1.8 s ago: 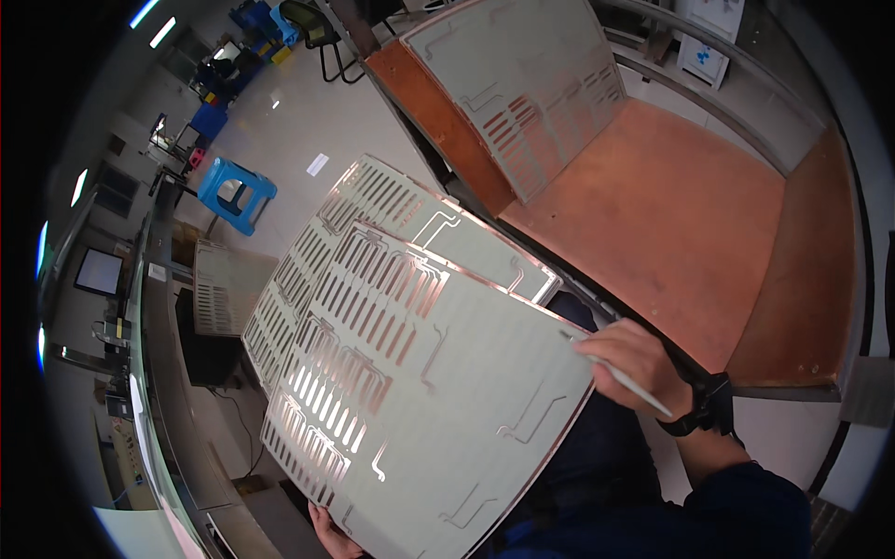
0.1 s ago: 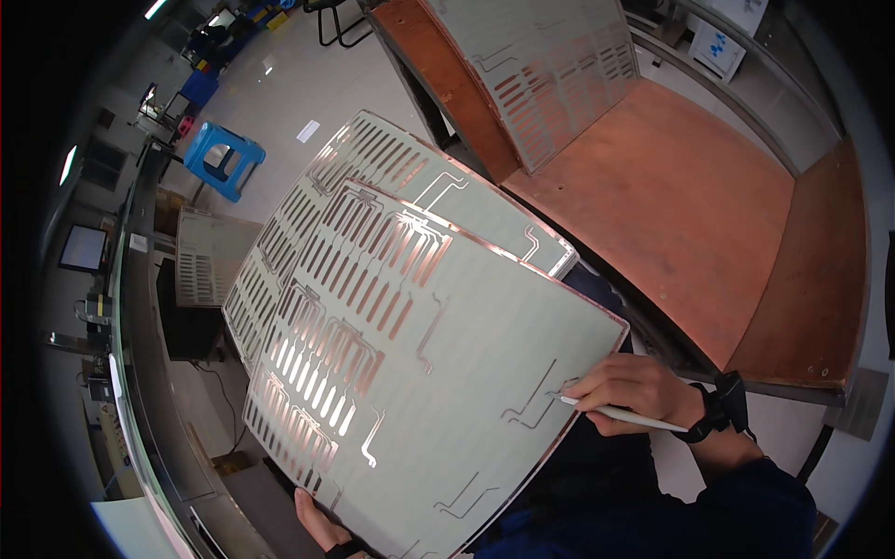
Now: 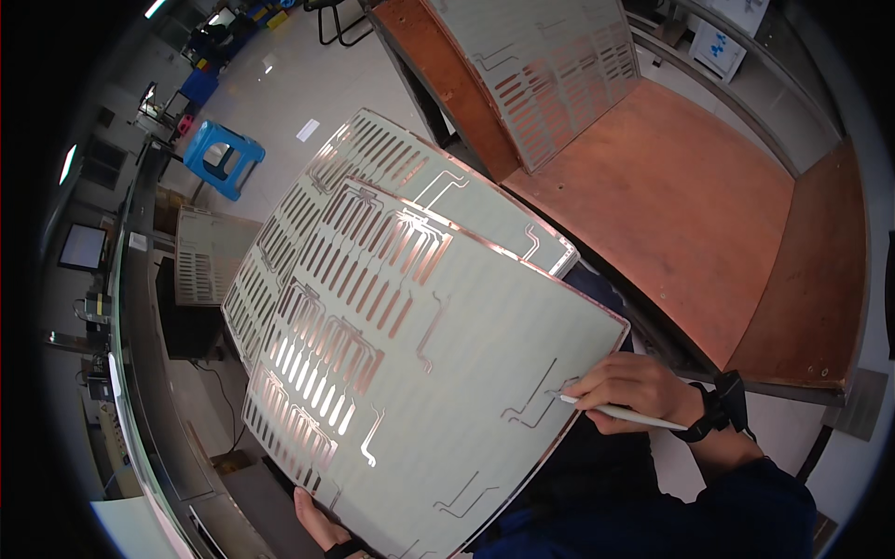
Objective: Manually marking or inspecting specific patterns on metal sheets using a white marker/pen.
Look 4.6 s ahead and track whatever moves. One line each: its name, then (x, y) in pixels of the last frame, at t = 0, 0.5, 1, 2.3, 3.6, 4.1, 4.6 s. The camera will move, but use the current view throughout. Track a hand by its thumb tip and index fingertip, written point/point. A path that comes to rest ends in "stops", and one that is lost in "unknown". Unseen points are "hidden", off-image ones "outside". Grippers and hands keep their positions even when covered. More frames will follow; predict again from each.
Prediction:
white pen-like craft knife: (618, 414) (620, 407) (663, 301) (833, 220) (399, 435) stops
pale green copper-patterned sheet: (413, 355) (409, 357) (377, 367) (713, 134) (545, 46) stops
pale green copper-patterned sheet: (392, 173) (392, 173) (392, 173) (392, 173) (330, 327) (331, 329) (323, 332)
left hand: (298, 488)/(306, 475) (298, 488)/(306, 477) (275, 500)/(286, 485) (304, 455)/(307, 445) (323, 464)/(323, 452) stops
right hand: (589, 412)/(586, 405) (593, 405)/(591, 398) (634, 284)/(632, 271) (805, 179)/(781, 169) (392, 437)/(370, 439) (403, 445)/(375, 445) (398, 443)/(367, 441)

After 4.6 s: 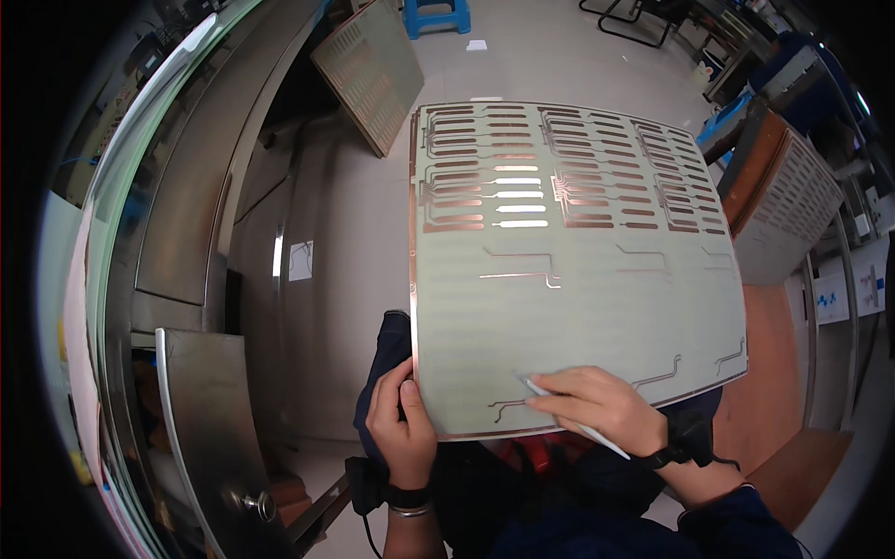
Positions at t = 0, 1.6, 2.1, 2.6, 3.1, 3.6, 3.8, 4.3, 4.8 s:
white pen-like craft knife: (576, 419) (602, 406) (735, 362) (737, 369) (734, 431) (721, 431) (669, 457) (658, 419) (659, 420)
pale green copper-patterned sheet: (578, 260) (583, 263) (594, 266) (635, 282) (618, 345) (608, 331) (565, 317) stops
left hand: (406, 382)/(410, 361) (341, 382)/(350, 358) (390, 347)/(389, 353) (374, 355)/(368, 383) (362, 437)/(381, 437) (365, 439)/(385, 442) (370, 440)/(387, 438) (373, 442)/(389, 458) (376, 443)/(393, 458)
right hand: (561, 421)/(541, 402) (580, 396)/(568, 380) (736, 345)/(743, 324) (736, 358)/(743, 339) (730, 413)/(735, 400) (714, 414)/(723, 397) (657, 440)/(664, 425) (640, 410)/(649, 394) (643, 407)/(649, 394)

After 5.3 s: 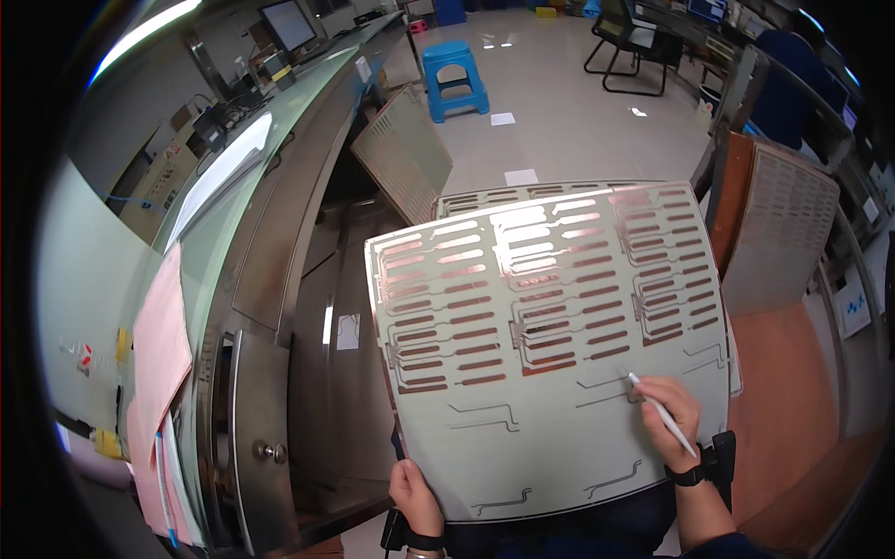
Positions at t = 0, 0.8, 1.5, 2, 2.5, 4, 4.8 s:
white pen-like craft knife: (660, 411) (566, 393) (573, 388) (574, 382) (578, 374) (581, 341) (583, 342)
left hand: (407, 460)/(421, 474) (417, 474)/(429, 486) stops
right hand: (642, 405)/(640, 387) (553, 395)/(533, 378) (558, 386)/(537, 375) (560, 380)/(541, 372) (558, 376)/(544, 361) (537, 359)/(538, 352) (542, 361)/(540, 352)

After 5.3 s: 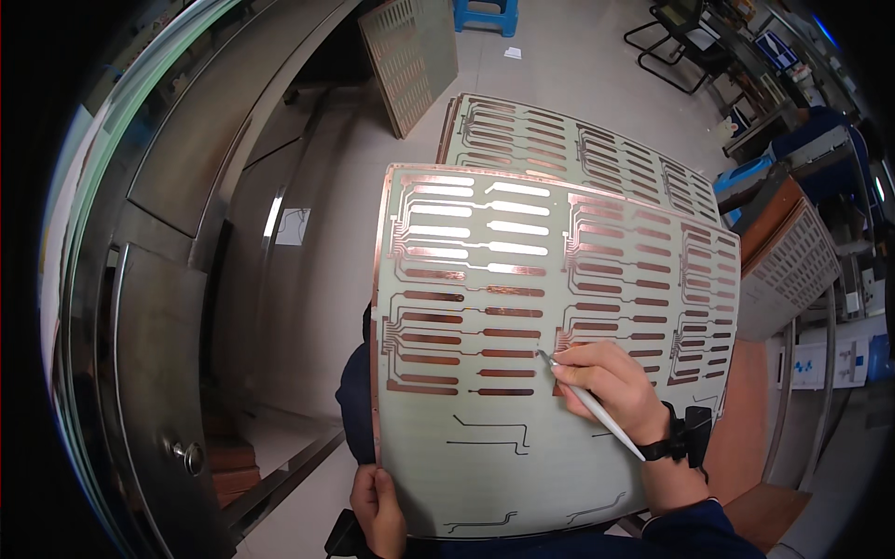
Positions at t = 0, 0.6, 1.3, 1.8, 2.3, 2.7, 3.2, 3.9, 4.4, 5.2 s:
white pen-like craft knife: (592, 404) (588, 403) (584, 400) (583, 396) (587, 397) (590, 392) (595, 393) (597, 390) (599, 388) (610, 373)
right hand: (563, 385)/(558, 371) (559, 377)/(560, 367) (556, 370)/(557, 361) (555, 368)/(558, 359) (556, 369)/(556, 359) (560, 365)/(559, 357) (563, 367)/(564, 361) (563, 363)/(561, 355) (563, 365)/(562, 354) (567, 358)/(565, 343)

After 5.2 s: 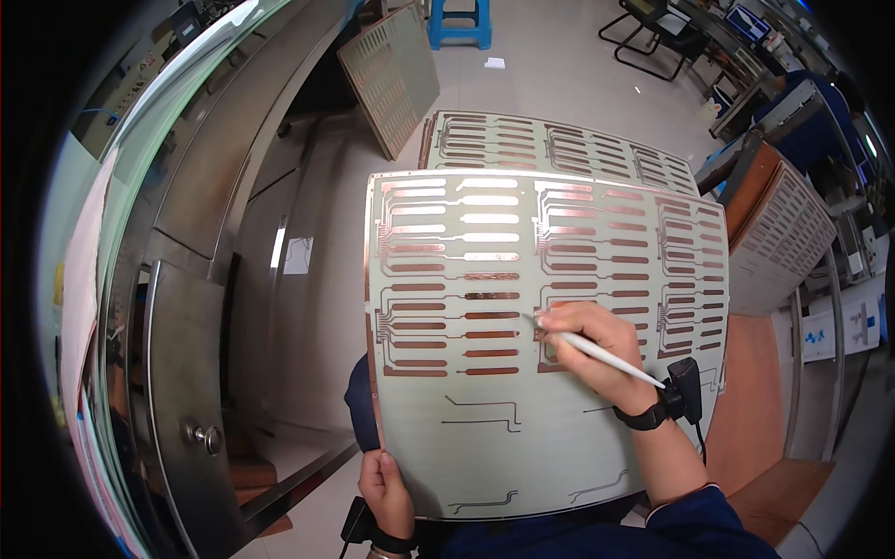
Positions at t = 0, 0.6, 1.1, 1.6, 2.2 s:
white pen-like craft knife: (594, 351) (600, 353) (599, 353) (597, 352) (613, 339)
right hand: (552, 341)/(547, 326) (551, 339)/(552, 328) (550, 340)/(555, 330) (549, 340)/(551, 332) (565, 326)/(566, 319)

